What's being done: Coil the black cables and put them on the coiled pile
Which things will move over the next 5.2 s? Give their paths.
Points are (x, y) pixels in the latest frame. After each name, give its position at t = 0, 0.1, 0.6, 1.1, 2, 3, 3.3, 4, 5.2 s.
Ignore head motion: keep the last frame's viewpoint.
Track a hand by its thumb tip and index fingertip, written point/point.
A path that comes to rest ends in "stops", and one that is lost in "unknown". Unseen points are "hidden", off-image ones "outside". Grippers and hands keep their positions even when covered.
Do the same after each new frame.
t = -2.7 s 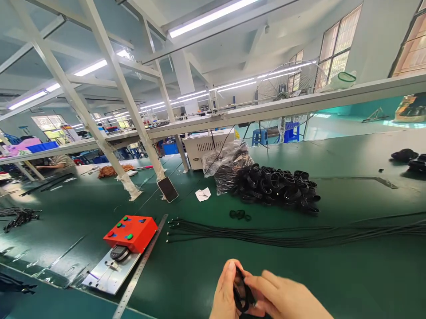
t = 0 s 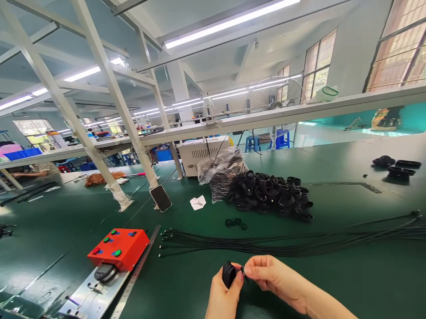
black cable: (230, 275) (234, 279) (234, 288) (235, 294) (248, 311) (254, 318) outside (251, 303) (254, 305)
left hand: (242, 268)/(242, 268) (248, 271)/(247, 275) (251, 277)/(249, 288) (251, 286)/(248, 293) (272, 318)/(256, 279) outside/(259, 301) outside/(261, 309) outside/(244, 268) outside/(255, 284)
right hand: (244, 269)/(252, 276) (246, 276)/(255, 284) (249, 283)/(256, 294) (265, 312)/(254, 303) (261, 283)/(259, 276) outside (264, 306)/outside (258, 299)/(269, 309) (248, 295)/(267, 311)

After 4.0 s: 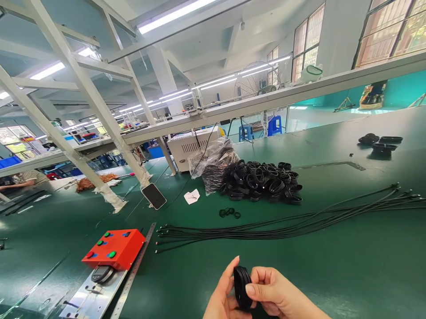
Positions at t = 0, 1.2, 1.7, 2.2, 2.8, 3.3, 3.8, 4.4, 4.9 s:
black cable: (242, 287) (244, 289) (241, 290) (251, 290) (247, 288) (250, 303) (247, 296) (242, 304) (245, 302)
left hand: (254, 317)/(236, 255) (259, 310)/(246, 269) (258, 315)/(242, 267) (245, 289)/(244, 296) (245, 302)/(236, 301) outside/(238, 291) outside/(249, 276) outside/(244, 282) outside/(249, 280)
right hand: (246, 284)/(258, 290) (237, 281)/(256, 293) (248, 267)/(244, 272) (262, 271)/(246, 268) (263, 276)/(249, 276) (262, 290)/(248, 288) (263, 306)/(243, 266) (259, 293)/(269, 307) (258, 279)/(257, 286)

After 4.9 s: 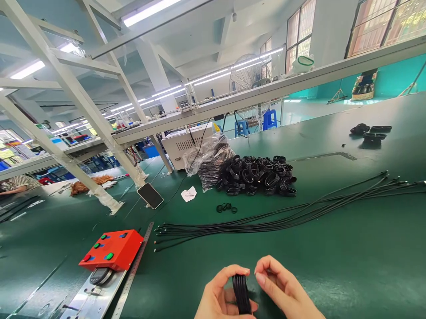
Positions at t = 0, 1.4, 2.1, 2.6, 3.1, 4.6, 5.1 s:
black cable: (242, 294) (241, 298) (242, 289) (241, 285) (245, 292) (240, 278) (266, 176)
left hand: outside/(245, 273) outside/(246, 276) outside/(243, 266) (257, 309)/(244, 264) outside/(245, 263) unknown
right hand: (253, 271)/(253, 278) (254, 259)/(258, 273) (250, 268)/(258, 282) (248, 266)/(251, 291) (250, 274)/(238, 279) (242, 295)/(227, 258) (257, 178)/(269, 166)

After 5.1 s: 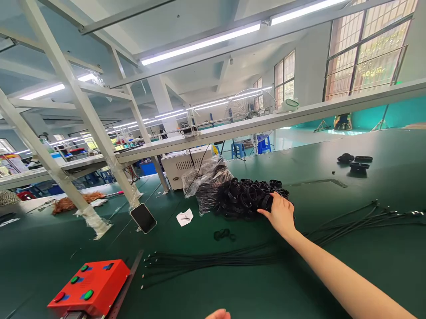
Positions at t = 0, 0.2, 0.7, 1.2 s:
right hand: (258, 204)/(269, 192) (259, 205)/(269, 191) (246, 253)/(244, 262) (247, 257)/(249, 269)

